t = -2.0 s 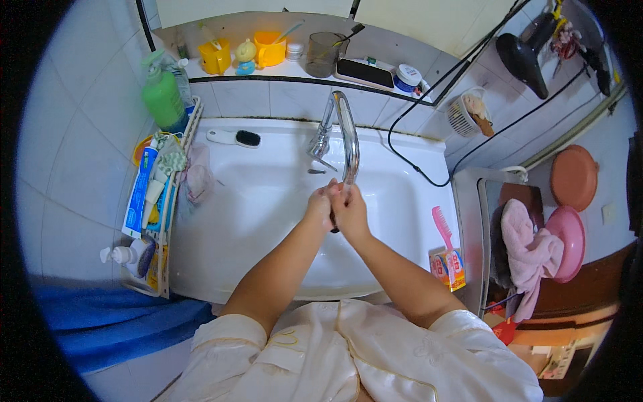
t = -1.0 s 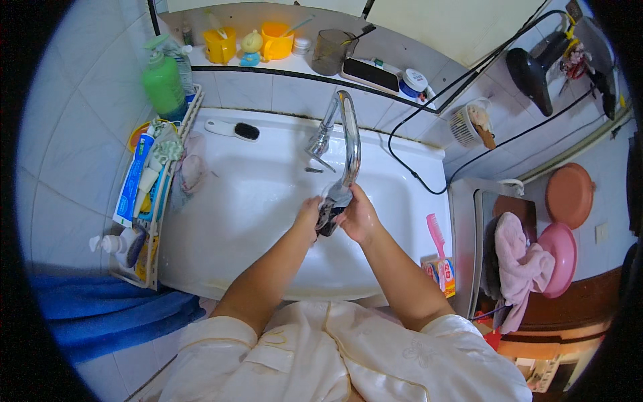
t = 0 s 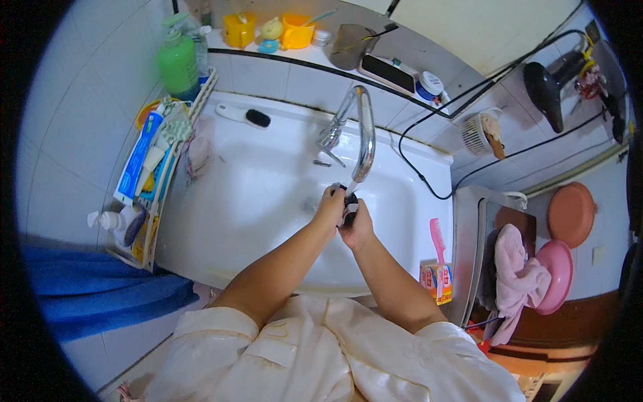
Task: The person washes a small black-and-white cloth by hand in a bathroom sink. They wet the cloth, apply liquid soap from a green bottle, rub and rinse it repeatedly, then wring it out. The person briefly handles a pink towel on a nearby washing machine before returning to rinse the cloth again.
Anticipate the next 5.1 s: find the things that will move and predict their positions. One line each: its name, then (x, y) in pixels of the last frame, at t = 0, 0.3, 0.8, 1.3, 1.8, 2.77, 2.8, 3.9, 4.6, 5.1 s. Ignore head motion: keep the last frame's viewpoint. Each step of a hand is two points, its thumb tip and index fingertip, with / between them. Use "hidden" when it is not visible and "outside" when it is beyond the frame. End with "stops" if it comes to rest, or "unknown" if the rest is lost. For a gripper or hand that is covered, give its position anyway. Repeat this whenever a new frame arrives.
black-and-white cloth: (348, 206) (344, 196) (337, 195) (330, 195) (327, 216) hidden hidden (334, 213) (331, 235) (335, 220)
left hand: (342, 190)/(345, 189) (339, 196)/(338, 181) (337, 186)/(348, 187) (329, 161)/(336, 169) (313, 198)/(311, 197) (317, 187)/(331, 188) (316, 187)/(331, 189) (332, 187)/(330, 195) (332, 176)/(344, 185) (342, 179)/(349, 188)
right hand: (353, 198)/(344, 196) (351, 187)/(339, 186) (346, 179)/(342, 180) (342, 166)/(324, 176) (340, 198)/(329, 203) (321, 196)/(322, 188) (317, 197)/(322, 187) (356, 187)/(344, 190) (339, 186)/(338, 195) (353, 172)/(348, 185)

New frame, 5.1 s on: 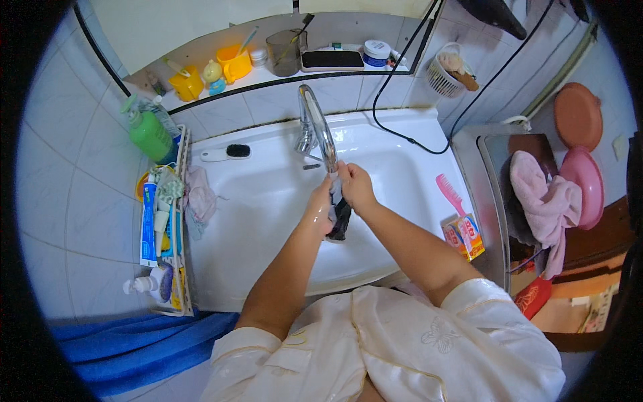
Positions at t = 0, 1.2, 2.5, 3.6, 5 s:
black-and-white cloth: (339, 213) (325, 202) (332, 197) (325, 189) (343, 190)
left hand: (329, 174)/(340, 179) (316, 163)/(319, 176) (319, 173)/(327, 170) (306, 154)/(314, 162) (352, 182)/(350, 171)
right hand: (337, 164)/(339, 177) (338, 168)/(333, 179) (340, 173)/(326, 174) (338, 167)/(320, 175) (353, 174)/(337, 175)

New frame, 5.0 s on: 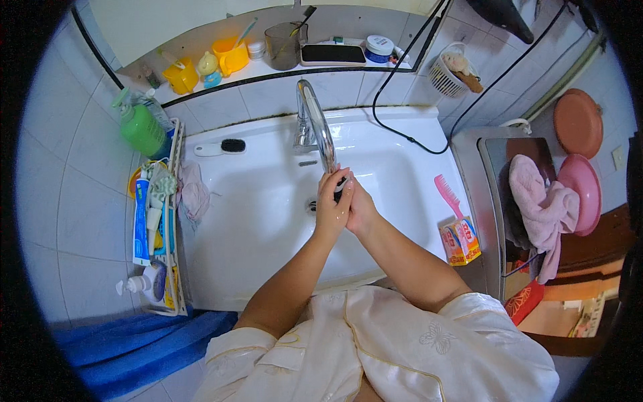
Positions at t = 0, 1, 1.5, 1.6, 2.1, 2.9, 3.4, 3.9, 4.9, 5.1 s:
black-and-white cloth: (340, 189) (314, 217) (302, 156) (313, 115) (312, 112) (307, 124) stops
pink towel: (543, 207) (543, 207) (543, 207) (543, 207) (543, 207) (543, 207) (543, 207) (529, 197) (595, 285) (602, 299)
left hand: (349, 181)/(347, 170) (298, 193)/(303, 200) (285, 135)/(273, 126) (296, 93)/(281, 74) (322, 123)/(307, 101) (367, 241)/(350, 216) (472, 251)/(475, 230) (545, 253)/(549, 230) (589, 219)/(597, 206) (611, 240)/(622, 220)
right hand: (350, 173)/(333, 174) (319, 196)/(307, 202) (344, 103)/(332, 114) (373, 63)/(355, 72) (359, 117)/(350, 124) (418, 225)/(417, 212) (522, 256)/(526, 247) (560, 216)/(563, 209) unknown

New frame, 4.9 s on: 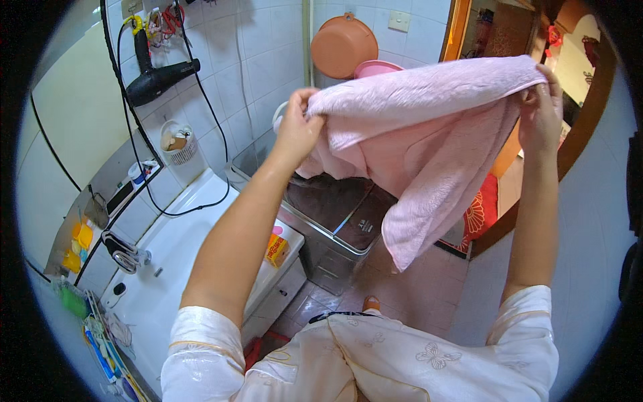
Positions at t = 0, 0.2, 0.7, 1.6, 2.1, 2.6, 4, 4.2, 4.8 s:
pink towel: (422, 136) (433, 133) (474, 178) (357, 106) (327, 155) (352, 183) (334, 170) (334, 177) (332, 176)
left hand: (318, 115)/(316, 95) (334, 93)/(329, 61) (375, 236)/(356, 194) (278, 133)/(265, 136) (331, 197)/(309, 176) (262, 177)/(264, 176) (335, 193)/(322, 179) (364, 198)/(354, 191) (365, 226)/(358, 228)
right hand: (537, 80)/(537, 65) (560, 67)/(564, 51) unknown

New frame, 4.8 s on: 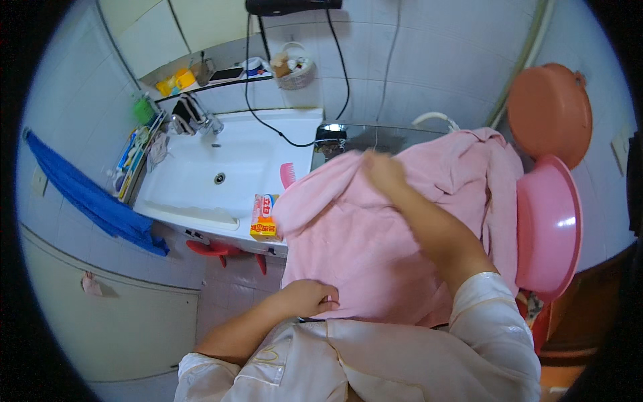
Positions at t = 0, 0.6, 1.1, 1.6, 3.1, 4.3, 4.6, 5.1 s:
left hand: (334, 305)/(333, 297) (350, 269)/(354, 244) (343, 294)/(349, 268) (207, 254)/(212, 238) (210, 147)/(217, 150) (213, 147)/(218, 147) (208, 185)/(213, 177) (189, 127)/(194, 121)
right hand: (368, 162)/(372, 158) (407, 257)/(409, 239) (415, 245)/(414, 235) (297, 194)/(305, 174) (204, 146)/(210, 152) (215, 141)/(217, 141) (236, 199)/(251, 193) (215, 179)/(224, 181)

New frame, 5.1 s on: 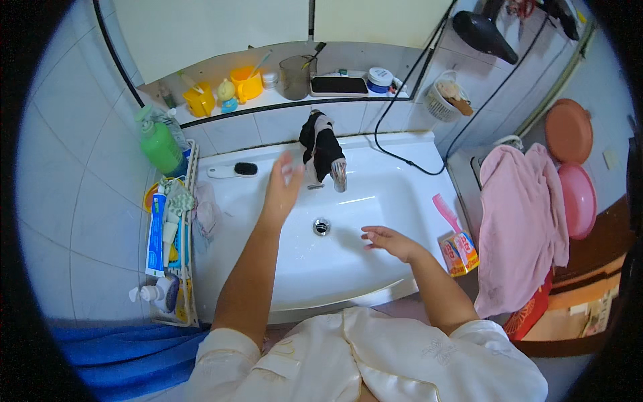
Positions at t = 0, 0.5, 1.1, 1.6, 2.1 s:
black-and-white cloth: (321, 144) (362, 182) (394, 232) (371, 217) (396, 234)
left hand: (302, 168)/(288, 155) (367, 153)/(360, 139) (395, 262)/(401, 252) (334, 244)/(337, 234) (375, 218)/(400, 216)
right hand: (369, 236)/(362, 233) (388, 201)/(375, 197) (402, 215)/(396, 216) (373, 213)/(378, 212) (395, 260)/(404, 228)

